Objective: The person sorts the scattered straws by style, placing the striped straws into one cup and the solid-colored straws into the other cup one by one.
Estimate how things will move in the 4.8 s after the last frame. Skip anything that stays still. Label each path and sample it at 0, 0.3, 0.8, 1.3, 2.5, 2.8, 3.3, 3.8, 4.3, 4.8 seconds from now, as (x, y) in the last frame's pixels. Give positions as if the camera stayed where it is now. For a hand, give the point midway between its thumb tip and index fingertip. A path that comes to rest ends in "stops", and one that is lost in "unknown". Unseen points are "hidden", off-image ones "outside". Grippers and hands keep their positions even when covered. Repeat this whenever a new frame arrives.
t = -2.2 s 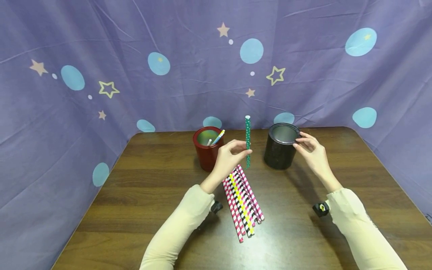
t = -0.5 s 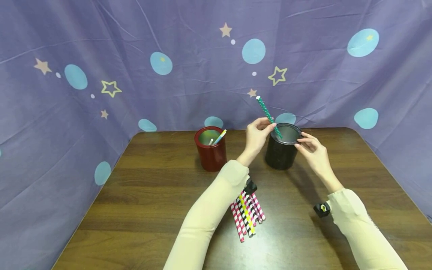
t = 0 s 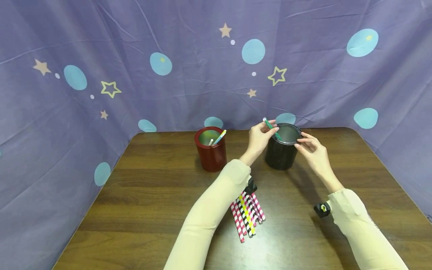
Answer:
left hand: (272, 125) (268, 131) (262, 139) (260, 155) (234, 183) (229, 188) (225, 195) (225, 200) (225, 203) (225, 204)

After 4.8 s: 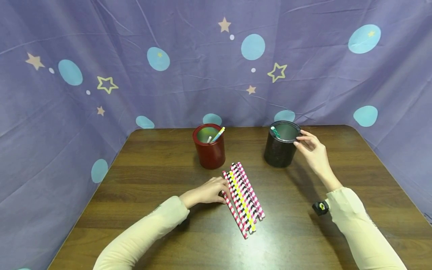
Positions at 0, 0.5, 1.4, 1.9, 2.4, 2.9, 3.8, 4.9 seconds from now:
red and white striped straw: (232, 209) (233, 209) (240, 194) (248, 181) (246, 160) (248, 139) (260, 120) (270, 120)
left hand: (223, 202) (223, 202) (227, 190) (232, 180) (236, 166) (242, 149) (260, 129) (269, 124)

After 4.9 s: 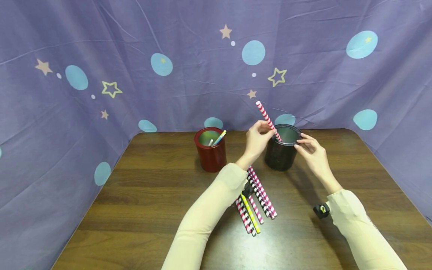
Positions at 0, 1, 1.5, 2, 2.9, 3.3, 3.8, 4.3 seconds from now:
red and white striped straw: (270, 123) (278, 133) stops
left hand: (269, 127) (270, 128) (262, 140) (252, 155) (237, 177) (233, 187) (231, 196) (231, 199)

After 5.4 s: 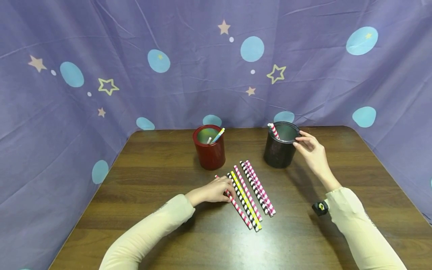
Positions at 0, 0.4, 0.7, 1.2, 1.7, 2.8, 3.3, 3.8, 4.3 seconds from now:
red and white striped straw: (233, 202) (233, 202) (232, 200) (234, 194) (239, 189) (246, 162) (250, 149) (255, 133) (261, 123)
left hand: (227, 201) (227, 201) (227, 199) (229, 194) (233, 188) (241, 165) (245, 151) (252, 136) (259, 126)

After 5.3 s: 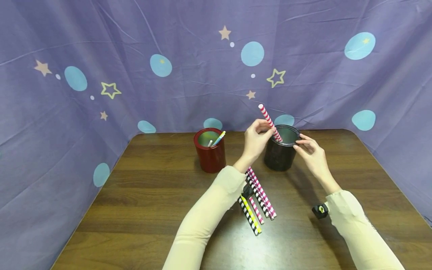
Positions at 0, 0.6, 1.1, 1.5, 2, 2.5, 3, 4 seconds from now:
red and white striped straw: (271, 124) (273, 125) (280, 138) stops
left hand: (268, 126) (271, 128) (268, 134) (267, 143) (263, 155) (256, 166) (248, 175) (237, 192)

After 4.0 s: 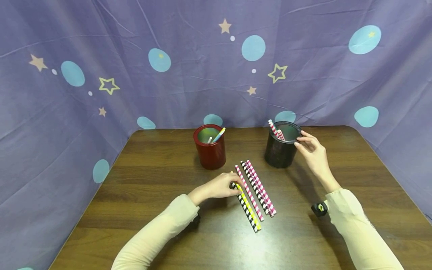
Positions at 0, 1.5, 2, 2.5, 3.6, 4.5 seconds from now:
black and white striped straw: (242, 202) (238, 204) (237, 204) (241, 200) (248, 172) (249, 148)
left hand: (237, 190) (231, 200) (231, 200) (233, 197) (239, 174) (244, 155)

